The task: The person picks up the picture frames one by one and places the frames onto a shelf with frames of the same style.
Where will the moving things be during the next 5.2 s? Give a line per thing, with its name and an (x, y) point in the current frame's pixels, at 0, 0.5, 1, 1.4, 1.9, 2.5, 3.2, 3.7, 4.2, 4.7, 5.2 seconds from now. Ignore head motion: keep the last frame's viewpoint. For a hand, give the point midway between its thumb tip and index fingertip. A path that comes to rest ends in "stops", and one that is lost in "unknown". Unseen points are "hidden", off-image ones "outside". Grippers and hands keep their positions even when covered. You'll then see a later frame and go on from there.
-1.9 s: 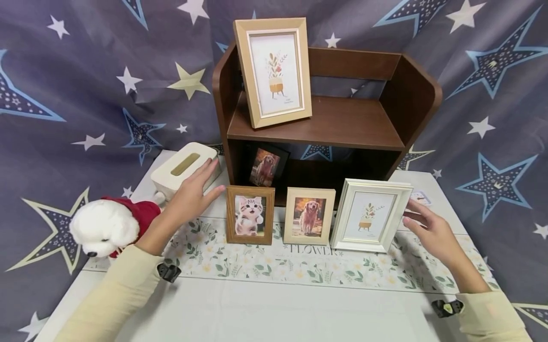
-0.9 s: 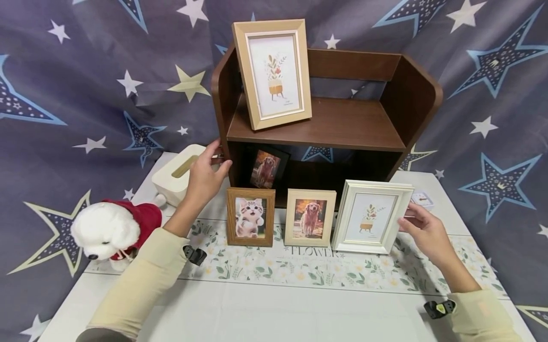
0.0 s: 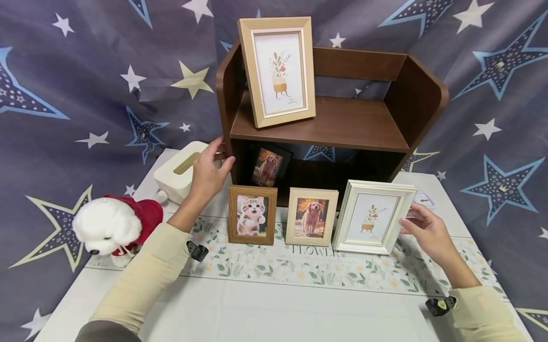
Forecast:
white picture frame with plant print: (373, 218) (376, 215) (379, 212) (383, 207) (386, 201) (388, 191) (390, 181) (390, 171) (386, 164) (384, 154) (385, 143)
right hand: (392, 212) (396, 210) (399, 206) (404, 204) (409, 198) (414, 189) (418, 178) (419, 170) (415, 162) (415, 152) (417, 140)

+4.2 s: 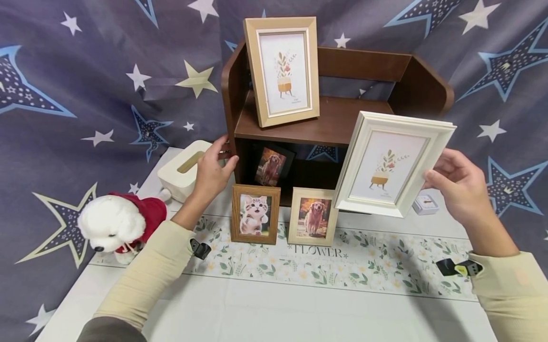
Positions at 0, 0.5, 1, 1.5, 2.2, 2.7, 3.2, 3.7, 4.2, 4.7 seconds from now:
white picture frame with plant print: (390, 164) (389, 154) (389, 143) (397, 132) (402, 119) (405, 104) (403, 95) (402, 90) (400, 83) (395, 82)
right hand: (420, 162) (420, 153) (422, 141) (433, 132) (441, 116) (443, 106) (440, 99) (439, 94) (434, 87) (426, 83)

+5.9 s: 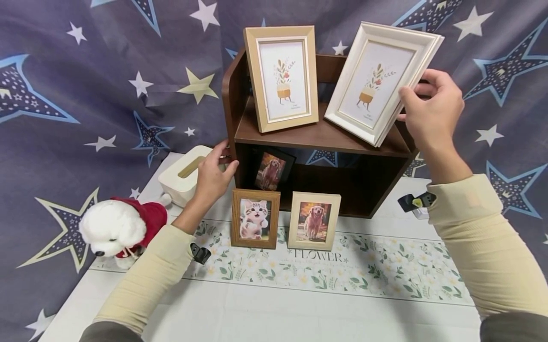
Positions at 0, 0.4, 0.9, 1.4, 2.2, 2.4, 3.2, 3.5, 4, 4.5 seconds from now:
right hand: (402, 82) (399, 82) (400, 84) (399, 83) (401, 80) (402, 87) (378, 136) (370, 149) (354, 168) (344, 180)

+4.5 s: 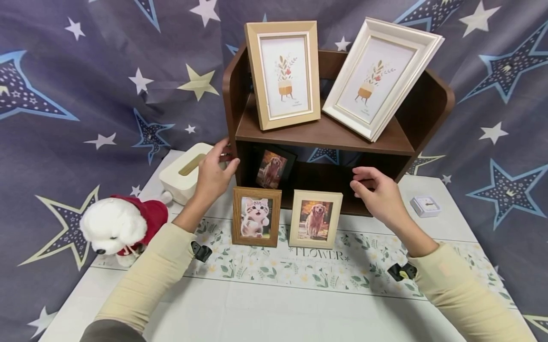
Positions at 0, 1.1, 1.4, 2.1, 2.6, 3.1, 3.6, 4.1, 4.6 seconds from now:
light wood frame with dog photo: (316, 219) (316, 219) (316, 219) (316, 219) (314, 220) (316, 211) (315, 211) (315, 207) (310, 203)
right hand: (346, 178) (333, 197) (332, 199) (331, 203) (331, 202) (334, 196) (334, 195) (333, 192) (329, 188)

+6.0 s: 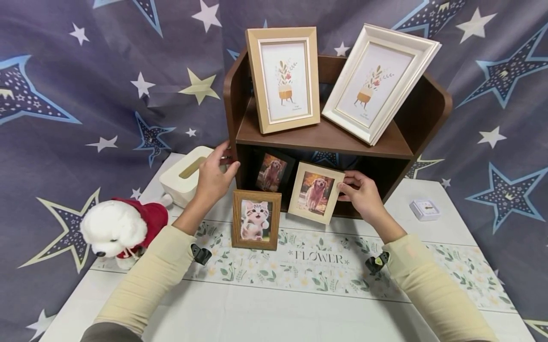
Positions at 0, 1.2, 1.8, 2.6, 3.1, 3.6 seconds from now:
light wood frame with dog photo: (315, 193) (315, 184) (311, 181) stops
right hand: (333, 179) (332, 173) (326, 172) (324, 172) (329, 174) (323, 177)

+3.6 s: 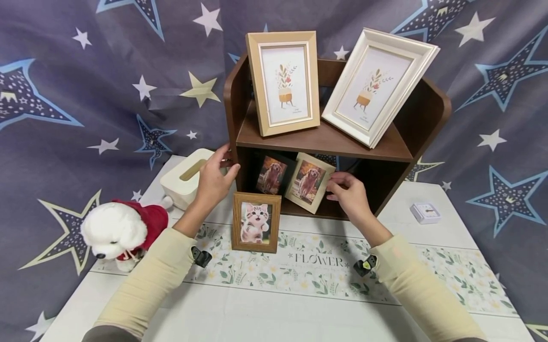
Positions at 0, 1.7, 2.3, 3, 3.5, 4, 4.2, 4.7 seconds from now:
right hand: (323, 180) (278, 210) (274, 208) (275, 204) (273, 206) (274, 203) (275, 202) (278, 202)

